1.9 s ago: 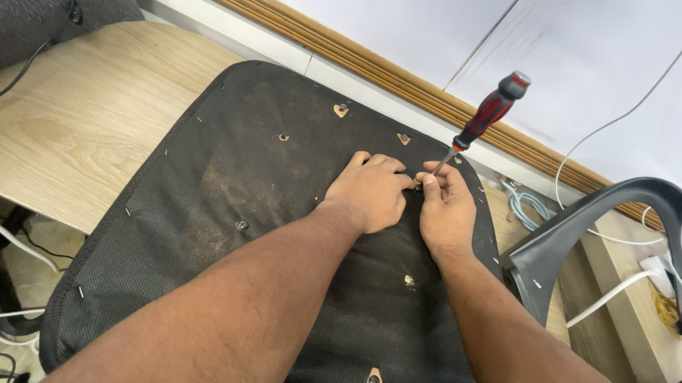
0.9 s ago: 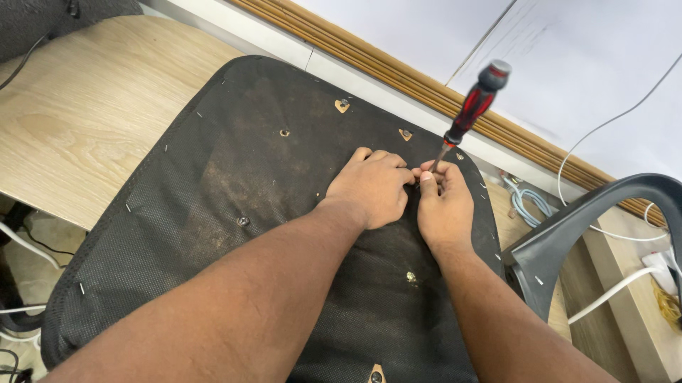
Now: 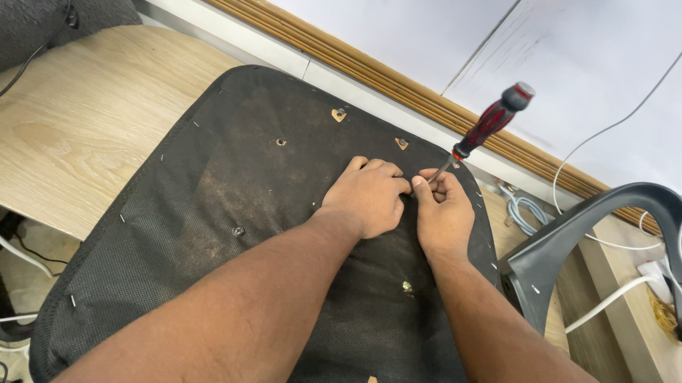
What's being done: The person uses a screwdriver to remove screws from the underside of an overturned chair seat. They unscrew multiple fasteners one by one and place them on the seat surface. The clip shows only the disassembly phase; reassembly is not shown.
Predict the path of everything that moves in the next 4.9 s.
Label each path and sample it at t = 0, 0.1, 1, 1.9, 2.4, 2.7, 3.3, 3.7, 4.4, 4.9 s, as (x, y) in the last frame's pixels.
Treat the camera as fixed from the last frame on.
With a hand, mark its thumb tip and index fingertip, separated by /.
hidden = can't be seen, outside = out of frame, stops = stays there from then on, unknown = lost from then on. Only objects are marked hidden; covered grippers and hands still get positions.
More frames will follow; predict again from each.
red and black screwdriver: (481, 130) (465, 125) (492, 134) (483, 126) (489, 143) (483, 133) (495, 139) (444, 120) (458, 111) (452, 113)
right hand: (417, 181)/(422, 177) (416, 182)/(426, 179) (422, 180)/(426, 177) (423, 180)/(424, 179) (425, 182)/(426, 175) (428, 178)/(424, 168) (432, 175)/(430, 163) (421, 178)/(417, 171) stops

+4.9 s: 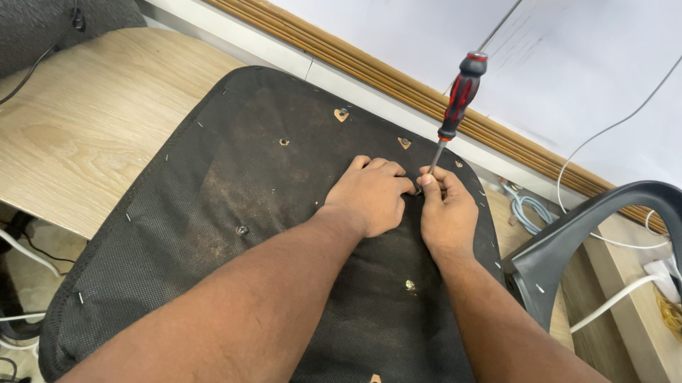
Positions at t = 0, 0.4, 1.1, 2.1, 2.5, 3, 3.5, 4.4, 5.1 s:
red and black screwdriver: (456, 111) (469, 115) (494, 125) (476, 116) (448, 116) (480, 118) (504, 129) (502, 133) (507, 130)

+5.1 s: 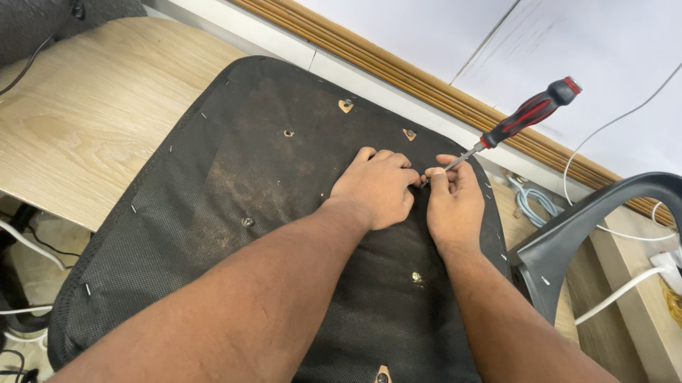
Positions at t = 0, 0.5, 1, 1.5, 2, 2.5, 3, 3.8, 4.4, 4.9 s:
red and black screwdriver: (511, 124) (512, 129) (501, 118) (508, 120) (506, 122) (498, 123) (502, 124) (476, 107) (488, 112) (516, 128)

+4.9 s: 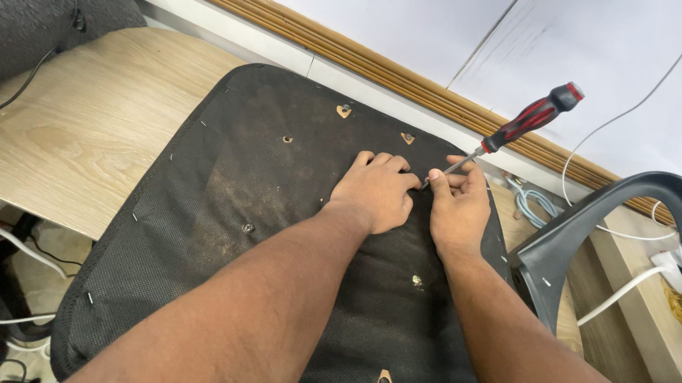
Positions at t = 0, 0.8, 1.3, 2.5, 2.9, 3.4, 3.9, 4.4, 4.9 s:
red and black screwdriver: (514, 130) (501, 136) (511, 127) (482, 108) (510, 127) (509, 130) (494, 120) (514, 128) (504, 119)
right hand: (432, 175)/(449, 162) (428, 172)/(441, 165) (432, 168)/(436, 165) (434, 174)/(430, 163) (432, 172)/(436, 167) (431, 171)/(434, 168) (433, 168)/(433, 161) (441, 170)/(439, 165) (438, 172)/(436, 165)

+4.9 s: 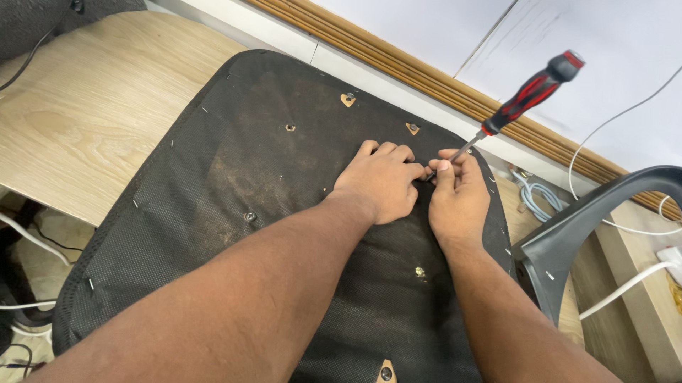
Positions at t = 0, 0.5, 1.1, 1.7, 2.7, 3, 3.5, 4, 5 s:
red and black screwdriver: (513, 109) (498, 117) (504, 106) (499, 99) (513, 107) (509, 113) (517, 115) (538, 139) (355, 131)
left hand: (413, 187)/(420, 174) (414, 187)/(418, 175) (414, 187)/(418, 173) (413, 187)/(419, 175) (413, 186)/(420, 173) (413, 185)/(420, 172) (414, 185)/(418, 174) (412, 185)/(417, 172) (399, 184)/(399, 167)
right hand: (443, 162)/(440, 156) (437, 158)/(437, 163) (438, 159)/(440, 159) (446, 163)/(439, 159) (445, 163)/(441, 149) (444, 163)/(439, 154) (444, 159)/(444, 156) (445, 162)/(451, 146) (425, 180)/(426, 166)

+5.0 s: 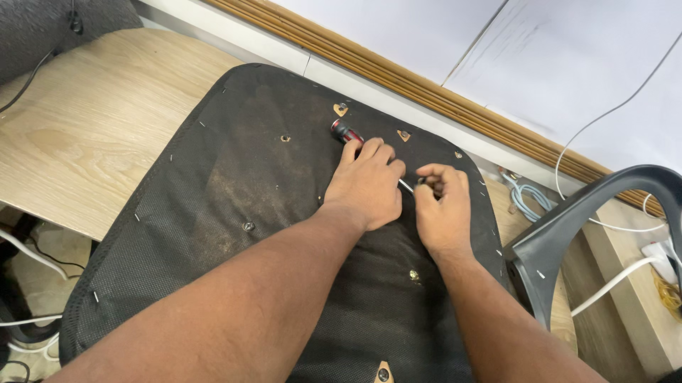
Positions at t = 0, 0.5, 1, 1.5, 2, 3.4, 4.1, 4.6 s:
red and black screwdriver: (353, 138) (357, 141) (343, 143) (339, 140) (325, 138) stops
small dark screw: (422, 181) (428, 180) (424, 186) (420, 193) hidden (414, 206) stops
left hand: (396, 189)/(396, 173) (394, 193)/(396, 178) (392, 192)/(383, 169) (386, 189)/(380, 167) (378, 184)/(369, 167) stops
right hand: (421, 185)/(421, 171) (421, 180)/(427, 169) (417, 179)/(440, 166) (423, 179)/(435, 171) (414, 193)/(424, 181) (415, 198)/(424, 184) (418, 195)/(427, 183) (413, 197)/(430, 190)

